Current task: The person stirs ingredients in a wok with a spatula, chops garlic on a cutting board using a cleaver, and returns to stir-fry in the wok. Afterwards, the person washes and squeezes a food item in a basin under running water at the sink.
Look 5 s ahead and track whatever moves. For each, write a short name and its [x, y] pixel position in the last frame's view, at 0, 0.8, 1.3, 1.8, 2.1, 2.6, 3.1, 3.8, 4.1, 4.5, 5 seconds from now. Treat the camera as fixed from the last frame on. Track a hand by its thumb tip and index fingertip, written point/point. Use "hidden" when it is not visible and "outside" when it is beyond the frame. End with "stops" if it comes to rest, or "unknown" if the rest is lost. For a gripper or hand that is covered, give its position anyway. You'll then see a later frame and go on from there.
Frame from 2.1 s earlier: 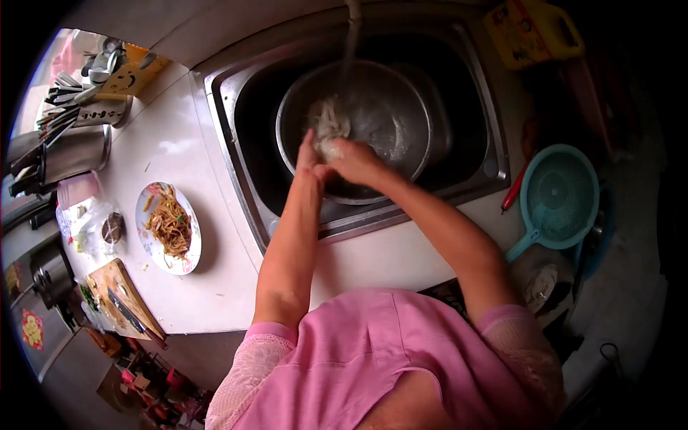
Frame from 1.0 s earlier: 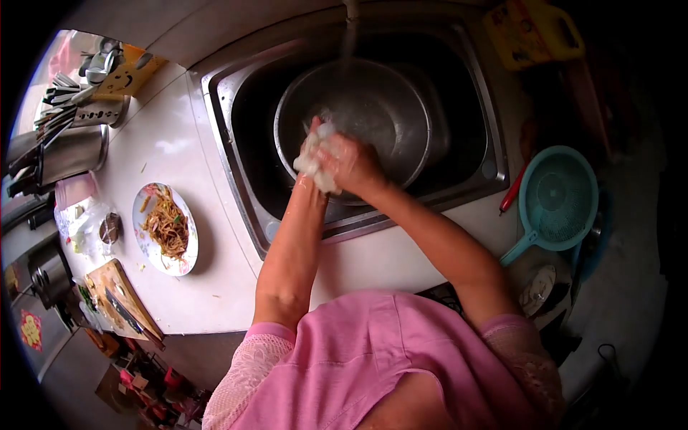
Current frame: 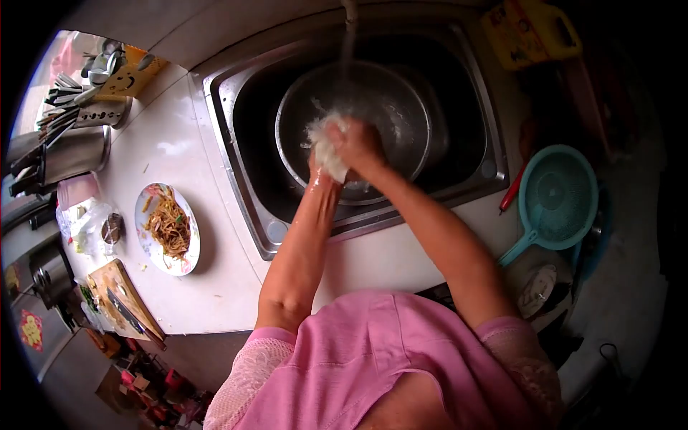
white cloth: [328, 145] [350, 135] [347, 144] [345, 132] [380, 124] [362, 113] [359, 113] [373, 137] [359, 132] [346, 135] [251, 227]
round steel basin: [354, 132] [354, 132] [354, 132] [354, 132] [354, 132] [354, 132] [354, 132] [354, 132] [354, 132] [354, 132] [400, 130]
left hand: [317, 130]/[333, 126] [329, 124]/[356, 120] [333, 131]/[356, 125] [338, 127]/[352, 122] [354, 118]/[390, 106] [382, 125]/[381, 131] [367, 132]/[364, 120] [401, 153]/[391, 153] [375, 132]/[367, 133] [347, 158]/[332, 143] [281, 251]/[271, 238]
right hand: [329, 128]/[338, 129] [367, 109]/[361, 114] [337, 4]/outside [362, 9]/[361, 10] [416, 75]/[369, 69] [355, 84]/[356, 81] [390, 69]/[356, 84] [340, 82]/[367, 103] [358, 81]/[363, 104] [387, 113]/[400, 106] [440, 98]/[442, 85]

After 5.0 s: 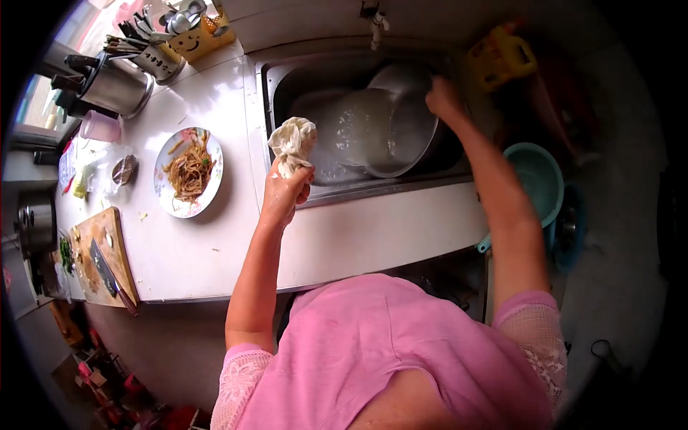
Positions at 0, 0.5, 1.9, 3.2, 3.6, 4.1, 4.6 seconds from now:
white cloth: [292, 145] [265, 199] outside outside outside [345, 426] outside
round steel basin: [400, 120] [392, 120] [344, 129] stops
left hand: [312, 168]/[304, 160] [249, 208]/[274, 209] [397, 364]/[401, 346] outside [349, 402]/[359, 388] outside/[354, 429] [323, 416]/[339, 414]
right hand: [430, 97]/[432, 89] [424, 97]/[429, 90] outside outside outside outside/[353, 425] outside

